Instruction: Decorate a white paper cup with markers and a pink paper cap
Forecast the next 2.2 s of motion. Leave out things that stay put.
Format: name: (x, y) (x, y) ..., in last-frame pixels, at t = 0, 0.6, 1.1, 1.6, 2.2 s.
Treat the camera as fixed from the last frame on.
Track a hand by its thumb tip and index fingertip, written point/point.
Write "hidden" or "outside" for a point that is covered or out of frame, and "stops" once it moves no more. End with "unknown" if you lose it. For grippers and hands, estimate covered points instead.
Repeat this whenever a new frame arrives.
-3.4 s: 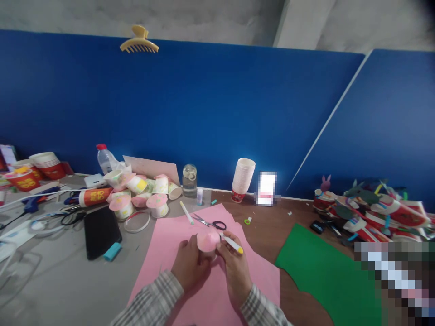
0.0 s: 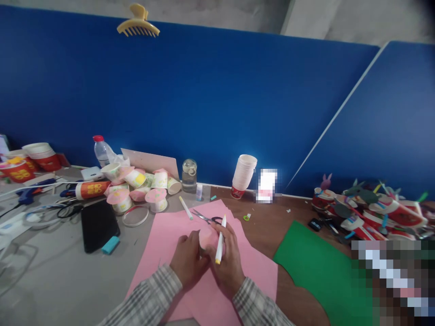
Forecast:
white paper cup with pink cap: (209, 242) (208, 243) (202, 244) (200, 248) (200, 248)
white marker with yellow end: (221, 241) (238, 234) (237, 231) (239, 239) (212, 289)
yellow marker cap: hidden hidden hidden (161, 221) (172, 224)
left hand: (207, 254)/(204, 245) (201, 256)/(205, 238) (194, 257)/(201, 232) (169, 230)/(171, 213) (177, 231)/(179, 221)
right hand: (209, 244)/(215, 225) (229, 234)/(234, 221) (230, 232)/(234, 220) (229, 241)/(231, 228) (198, 308)/(200, 278)

